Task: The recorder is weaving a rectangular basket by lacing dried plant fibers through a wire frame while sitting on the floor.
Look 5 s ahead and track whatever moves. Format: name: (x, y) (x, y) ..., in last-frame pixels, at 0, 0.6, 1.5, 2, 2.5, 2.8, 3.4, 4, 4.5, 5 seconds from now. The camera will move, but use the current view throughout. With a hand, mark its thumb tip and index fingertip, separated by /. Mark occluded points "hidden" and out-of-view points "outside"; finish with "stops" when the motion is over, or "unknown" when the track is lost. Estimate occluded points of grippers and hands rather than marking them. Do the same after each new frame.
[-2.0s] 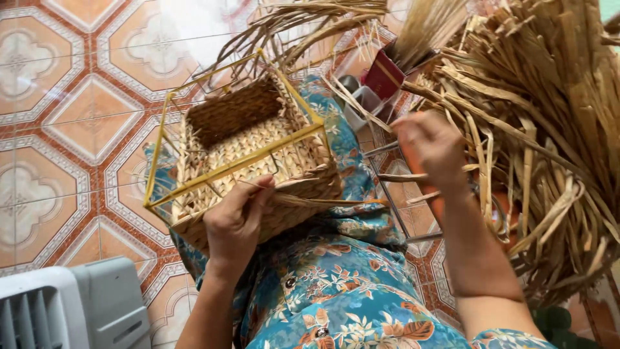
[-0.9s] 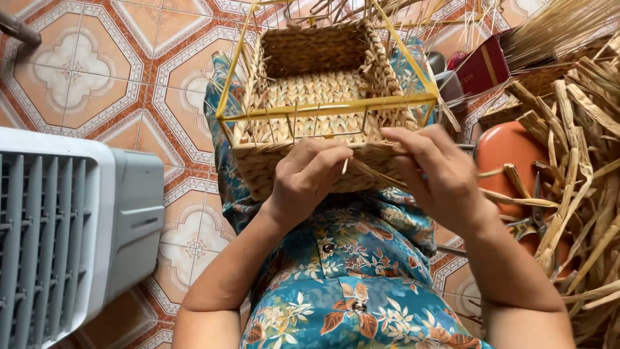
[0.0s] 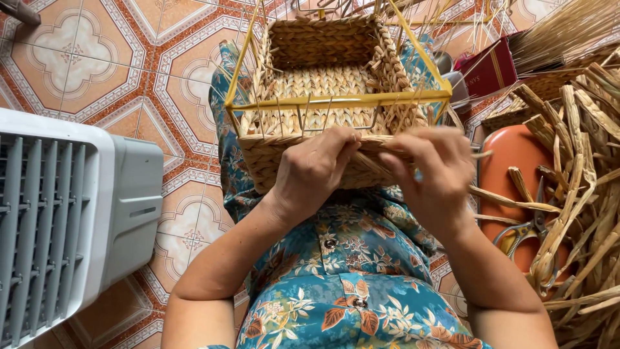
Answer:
woven basket with yellow wire frame: (329, 95) (334, 94) (338, 96) (337, 93) (338, 97) (338, 99) (337, 98) (337, 96) (343, 98) (335, 92)
long golden-brown dried fiber strand: (426, 153) (453, 117) (423, 148) (424, 144) (577, 149) (497, 119) (442, 150) (471, 137) (516, 124) (494, 140)
pale tan dried fiber strand: (373, 165) (395, 155) (406, 203) (404, 188) (414, 181) (419, 177) (429, 169) (421, 170) (419, 161) (435, 144)
left hand: (356, 144)/(352, 139) (378, 142)/(375, 137) (391, 153)/(401, 138) (363, 138)/(366, 125) (398, 159)/(397, 144) (388, 149)/(391, 144) (400, 153)/(419, 131) (406, 137)/(407, 128) (417, 146)/(418, 140) (415, 143)/(415, 130)
right hand: (376, 155)/(389, 143) (415, 163)/(415, 154) (443, 154)/(450, 140) (441, 161)/(455, 139) (424, 160)/(424, 149) (414, 144)/(412, 127) (444, 166)/(453, 134) (430, 195)/(436, 174) (438, 146)/(438, 130) (457, 157)/(455, 144)

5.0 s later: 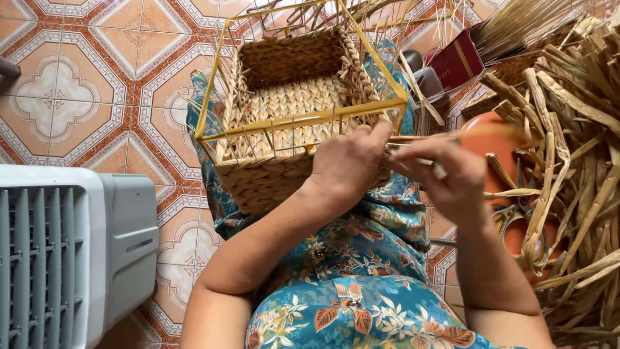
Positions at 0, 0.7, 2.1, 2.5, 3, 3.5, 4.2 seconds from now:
long golden-brown dried fiber strand: (450, 138) (449, 132) (428, 157) (425, 162) (466, 164) (408, 141) (407, 69)
pale tan dried fiber strand: (397, 148) (403, 164) (394, 105) (430, 114) (425, 216) (338, 224) (453, 237)
left hand: (381, 148)/(379, 136) (374, 162)/(370, 141) (391, 136)/(388, 113) (373, 137)/(376, 130) (410, 172)/(420, 135) (376, 151)/(388, 131) (367, 128)/(381, 107)
right hand: (417, 159)/(413, 146) (428, 159)/(431, 147) (417, 81)/(405, 83) (472, 114)/(456, 112) (475, 234)/(455, 221) (418, 140)/(418, 136) (392, 121)/(391, 108)

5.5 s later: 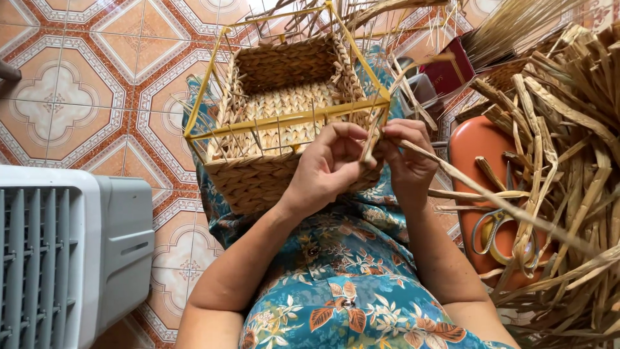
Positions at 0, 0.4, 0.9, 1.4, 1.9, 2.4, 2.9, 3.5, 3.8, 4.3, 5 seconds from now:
long golden-brown dried fiber strand: (373, 141) (329, 171) (333, 220) (380, 233) (373, 234) (357, 219) (294, 68) (304, 136) (214, 153) (224, 178) (224, 182)
pale tan dried fiber strand: (489, 196) (419, 236) (274, 130) (416, 59) (259, 185) (288, 180) (293, 187) (299, 195) (302, 199) (320, 164) (351, 198)
left hand: (358, 166)/(361, 139) (294, 208)/(293, 217) (309, 210)/(327, 199) (373, 157)/(374, 149) (366, 193)/(328, 169) (374, 211)/(355, 208) (329, 149)/(343, 137) (348, 171)/(345, 155) (291, 168)/(276, 162) (294, 183)/(303, 151) (338, 158)/(337, 138)
right hand: (381, 142)/(387, 131) (379, 144)/(373, 125) (366, 134)/(370, 123) (381, 133)/(382, 124) (371, 127)/(371, 120) (373, 150)/(355, 129) (358, 139)/(356, 128) (351, 141)/(347, 131) (351, 139)/(355, 135) (350, 157)/(347, 138) (352, 143)/(352, 134)

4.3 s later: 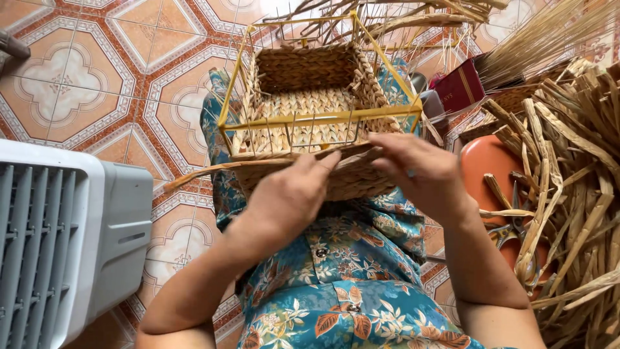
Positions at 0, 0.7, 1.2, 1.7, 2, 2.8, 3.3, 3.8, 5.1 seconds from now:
long golden-brown dried fiber strand: (252, 164) (250, 168) (274, 161) (280, 160) (333, 174) (426, 108) (245, 151) (248, 159) (326, 171)
pale tan dried fiber strand: (349, 161) (373, 199) hidden hidden hidden hidden (330, 178) (338, 162) (349, 160)
left hand: (319, 178)/(332, 146) (367, 157)/(370, 137) (337, 157)/(336, 141) (351, 194)/(335, 163) (321, 193)/(321, 181) (349, 141)/(347, 136) (324, 167)/(317, 144) (326, 202)/(315, 146) (318, 185)/(322, 161)
right hand: (381, 157)/(381, 137) (379, 144)/(380, 135) (364, 145)/(364, 135) (374, 136)/(385, 122) (358, 169)/(354, 144) (362, 146)/(363, 134) (351, 149)/(346, 140) (375, 137)/(381, 124) (360, 163)/(373, 162)

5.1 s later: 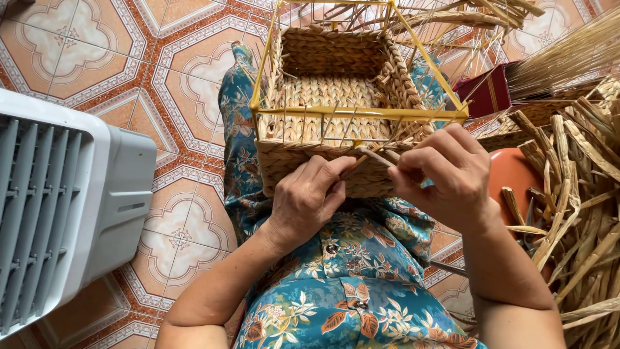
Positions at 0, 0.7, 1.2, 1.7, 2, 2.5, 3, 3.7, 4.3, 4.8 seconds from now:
long golden-brown dried fiber strand: (351, 167) hidden hidden (353, 166) (354, 161) (349, 163) (314, 212) (314, 212) (240, 192) (315, 126)
pale tan dried fiber strand: (380, 159) (379, 166) (373, 161) (357, 114) (351, 118) (343, 141) (334, 150) (311, 160) (349, 158) (330, 161)
left hand: (341, 181)/(350, 157) (340, 179)/(360, 144) (340, 182)/(360, 144) (339, 179)/(345, 148) (334, 171)/(345, 143) (338, 159)/(334, 147) (321, 168)/(312, 169) (271, 172)/(266, 173) (316, 173)/(328, 150) (341, 176)/(332, 165)
right hand: (390, 163)/(406, 164) (415, 86)/(409, 77) (368, 137)/(357, 138) (339, 71)/(340, 77) (345, 90)/(342, 87) (349, 137)/(337, 141) (398, 43)/(383, 32) (366, 143)/(392, 136) (434, 146)/(427, 137) (350, 141)/(353, 135)

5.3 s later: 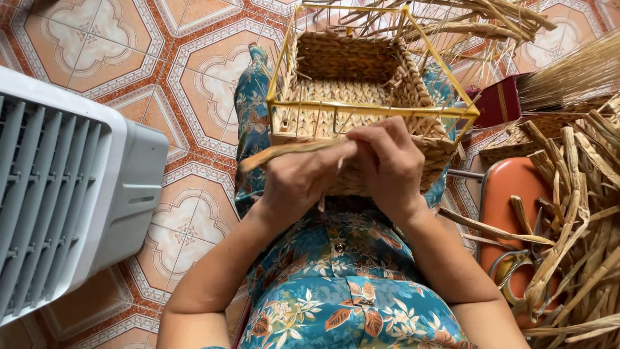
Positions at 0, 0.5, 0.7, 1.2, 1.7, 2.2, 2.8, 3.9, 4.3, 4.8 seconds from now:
long golden-brown dried fiber strand: (291, 148) (277, 141) (322, 141) (248, 139) (242, 145) (314, 157) (300, 172) stops
pale tan dried fiber strand: (323, 199) (347, 154) (317, 175) hidden hidden hidden hidden hidden hidden hidden
thick flat dried fiber strand: hidden hidden hidden hidden hidden hidden (611, 140) (394, 170) (244, 196) (227, 185)
left hand: (342, 167)/(350, 157) (326, 172)/(327, 133) (311, 147)/(319, 132) (321, 154)/(320, 143) (334, 141)/(340, 128) (316, 153)/(304, 143) (262, 141)/(262, 135) (403, 182)/(417, 146) (142, 176)/(177, 162) (212, 192)/(202, 174)
right hand: (357, 139)/(356, 133) (370, 138)/(376, 120) (352, 147)/(349, 134) (343, 156)/(340, 136) (349, 147)/(348, 132) (341, 148)/(335, 138) (611, 151)/(608, 143) (418, 199)/(413, 189) (348, 219)/(341, 211) (363, 159)/(367, 134)

